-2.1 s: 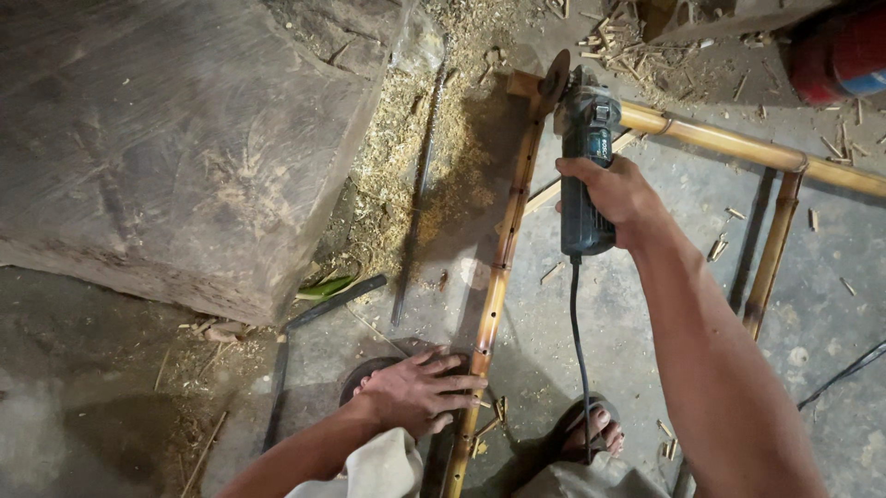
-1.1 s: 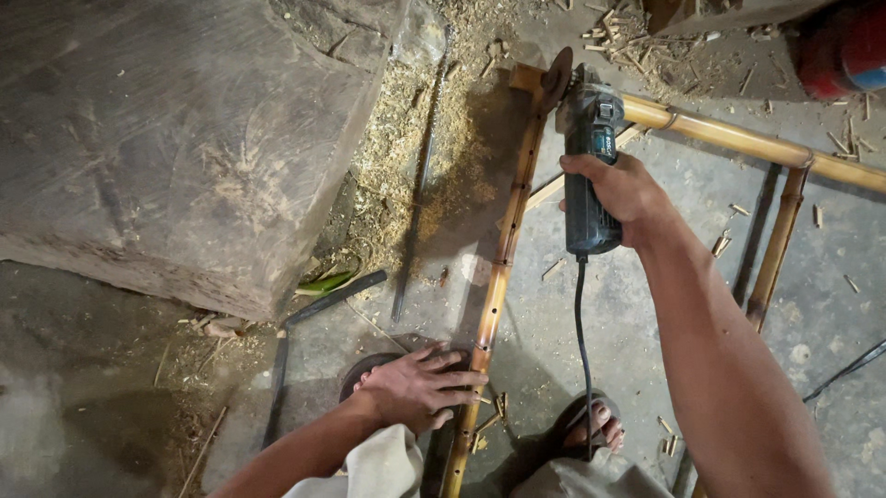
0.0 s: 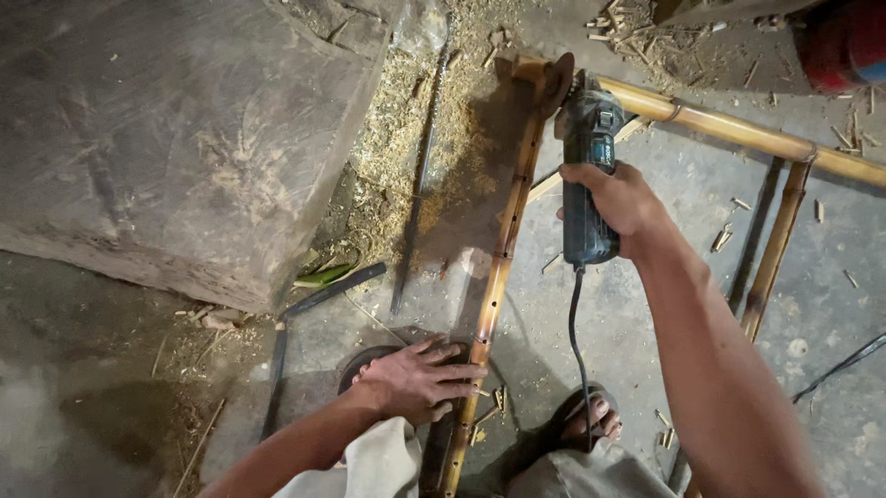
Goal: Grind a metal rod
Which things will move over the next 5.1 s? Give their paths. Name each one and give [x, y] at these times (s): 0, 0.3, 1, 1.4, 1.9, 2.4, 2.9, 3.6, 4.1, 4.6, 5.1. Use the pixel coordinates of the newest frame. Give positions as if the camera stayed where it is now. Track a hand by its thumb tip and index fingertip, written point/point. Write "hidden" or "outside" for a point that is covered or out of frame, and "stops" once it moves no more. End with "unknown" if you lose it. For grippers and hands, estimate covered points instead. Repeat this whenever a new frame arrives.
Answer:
corded angle grinder: [588, 165] [590, 168] [586, 177] [584, 184] [581, 192] [577, 212] [574, 219] [566, 242] [564, 253] [563, 261] [561, 268]
right hand: [566, 166]/[573, 181] [566, 171]/[570, 186] [562, 181]/[569, 195] [559, 190]/[566, 199] [556, 199]/[563, 210] [554, 220]/[561, 227] [537, 226]/[556, 231] [531, 248]/[549, 254] [530, 261]/[552, 263] [528, 269]/[551, 271] [526, 279]/[550, 277]

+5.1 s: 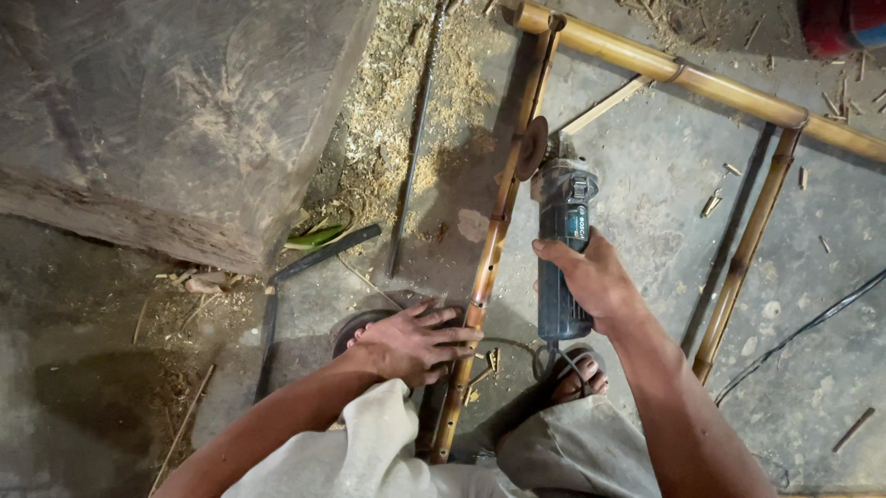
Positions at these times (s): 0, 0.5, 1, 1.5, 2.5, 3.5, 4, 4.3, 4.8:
corded angle grinder: [563, 234] [562, 242] [561, 256] [556, 266] [581, 269] [593, 275] [603, 277] [601, 283] [606, 263]
left hand: [445, 369]/[472, 354] [446, 368]/[472, 354] [446, 367]/[472, 353] [447, 368]/[473, 352] [448, 369]/[470, 352] [454, 370]/[476, 358] [455, 368]/[484, 356] [451, 369]/[479, 355] [476, 343]/[485, 324]
right hand: [528, 244]/[551, 244] [529, 248]/[551, 252] [535, 267]/[548, 266] [522, 275]/[540, 274] [605, 273]/[557, 296] [596, 284]/[611, 263] [602, 290]/[621, 273] [613, 288]/[626, 270] [577, 280]/[587, 289]

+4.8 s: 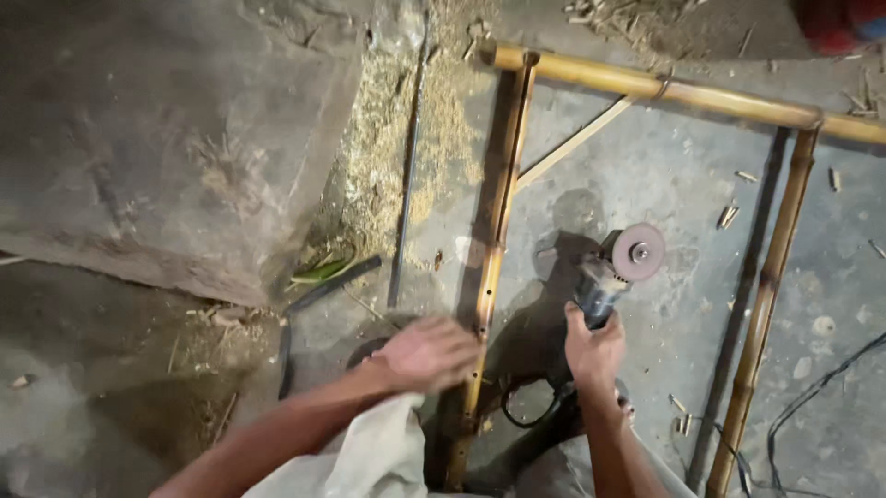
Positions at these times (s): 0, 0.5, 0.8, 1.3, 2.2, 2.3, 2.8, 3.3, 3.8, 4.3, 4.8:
corded angle grinder: [605, 286] [603, 295] [604, 292] [604, 292] [751, 288] [794, 302] [748, 476] [853, 453] [798, 421] [788, 401] [763, 411]
long metal rod with twisted drill tip: [410, 166] [410, 166] [410, 166] [407, 139] [513, 222] [554, 235] [705, 332] [666, 314] [660, 309] [664, 326] [665, 319]
left hand: [473, 372]/[483, 353] [491, 258]/[505, 251] [454, 218]/[474, 188] [404, 245]/[394, 240] [446, 267]/[452, 270] [462, 271]/[467, 274] [633, 358]/[630, 354] [592, 345]/[598, 330] [579, 339]/[601, 325] [596, 358]/[599, 330] [589, 365]/[600, 349]
right hand: [574, 304]/[590, 314] [571, 304]/[587, 320] [567, 307]/[585, 325] [571, 305]/[590, 322] [706, 319]/[720, 294] [766, 350]/[755, 329] [722, 493]/[726, 483] [852, 461]/[830, 423] [829, 418]/[769, 390] [843, 374]/[760, 379] [733, 390]/[736, 393]

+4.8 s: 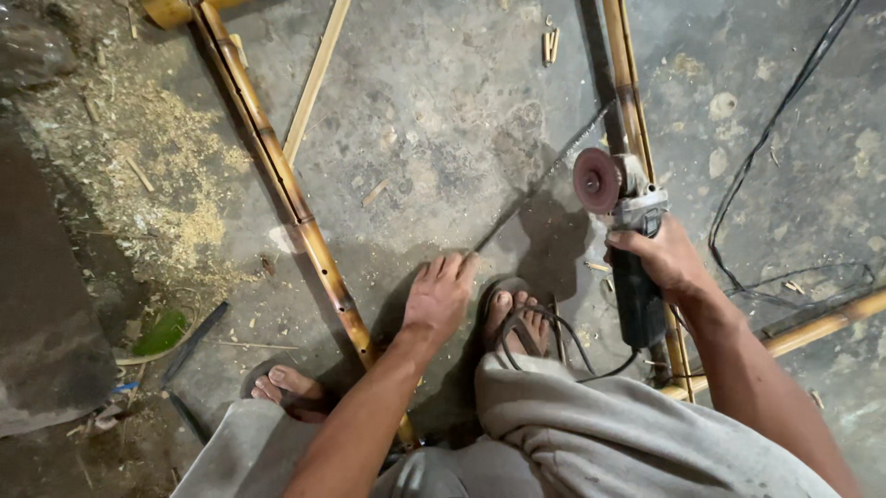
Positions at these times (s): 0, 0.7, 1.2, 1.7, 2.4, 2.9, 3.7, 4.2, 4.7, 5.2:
corded angle grinder: [631, 249] [622, 240] [614, 232] [612, 231] [609, 235] [608, 236] [601, 247] [601, 252] [597, 251] [593, 248]
left hand: [467, 281]/[471, 260] [459, 257]/[478, 231] [455, 259]/[478, 231] [451, 263]/[475, 230] [451, 266]/[479, 229] [451, 268]/[476, 229] [492, 294]/[501, 250] [494, 292]/[502, 246] [477, 277]/[492, 242] [490, 288]/[489, 244]
right hand: [593, 243]/[605, 242] [582, 230]/[598, 202] [582, 232]/[598, 199] [563, 228]/[580, 195] [564, 227]/[584, 200] [564, 232]/[588, 204] [556, 231]/[583, 218] [560, 239]/[576, 237] [552, 225]/[571, 225] [538, 222]/[554, 225]

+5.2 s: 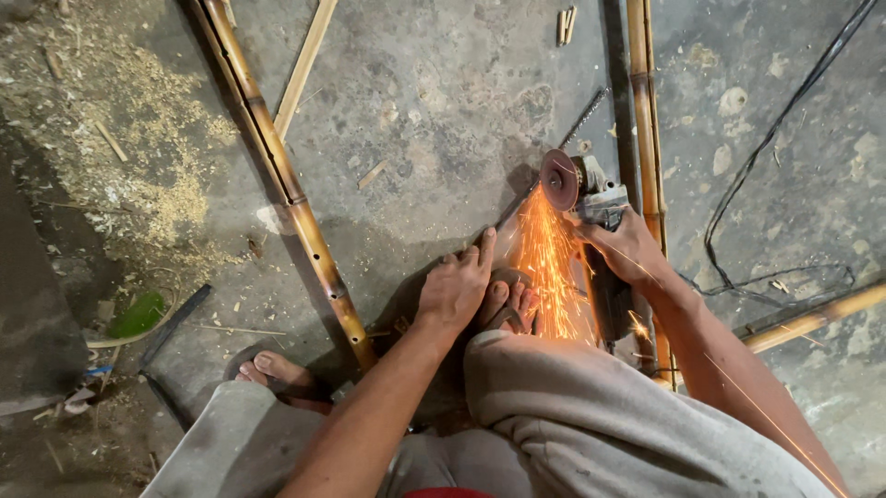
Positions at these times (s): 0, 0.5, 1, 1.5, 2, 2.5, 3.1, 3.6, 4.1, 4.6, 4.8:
left hand: [488, 278]/[490, 232] [478, 267]/[490, 230] [473, 264]/[489, 226] [479, 272]/[499, 228] [472, 268]/[494, 232] [468, 267]/[493, 228] stops
right hand: [549, 215]/[564, 218] [559, 222]/[581, 213] [556, 227]/[577, 219] [556, 222]/[574, 223] [546, 219]/[574, 205] [541, 215]/[573, 202] [555, 220]/[582, 208] [545, 219]/[574, 203] [536, 217]/[563, 199] [544, 219]/[575, 208] [549, 221]/[577, 211]

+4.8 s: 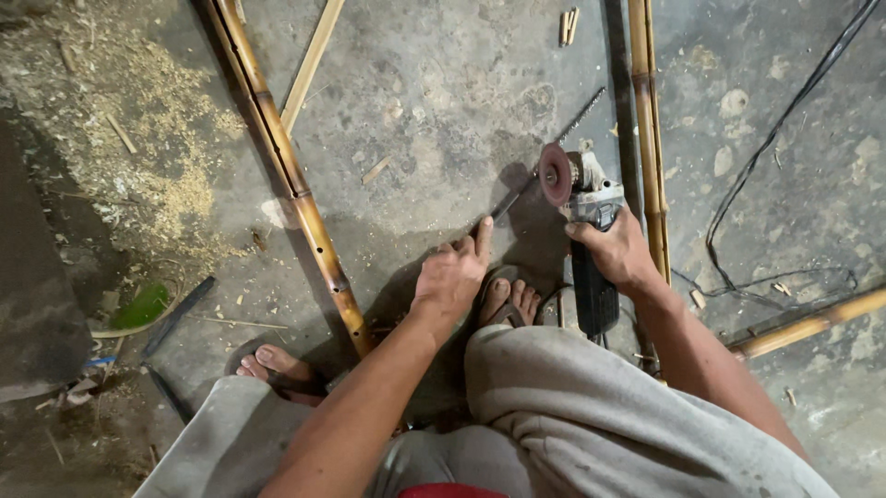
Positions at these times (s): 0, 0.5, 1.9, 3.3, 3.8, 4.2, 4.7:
left hand: [465, 260]/[490, 221] [463, 260]/[487, 220] [491, 278]/[492, 223] [491, 275]/[497, 223] [490, 275]/[498, 222] [491, 275]/[495, 220] [495, 280]/[497, 225]
right hand: [550, 215]/[578, 207] [549, 216]/[570, 215] [551, 227]/[581, 212] [563, 233]/[587, 215] [556, 229]/[583, 210] [563, 229]/[583, 225] [555, 230]/[582, 225]

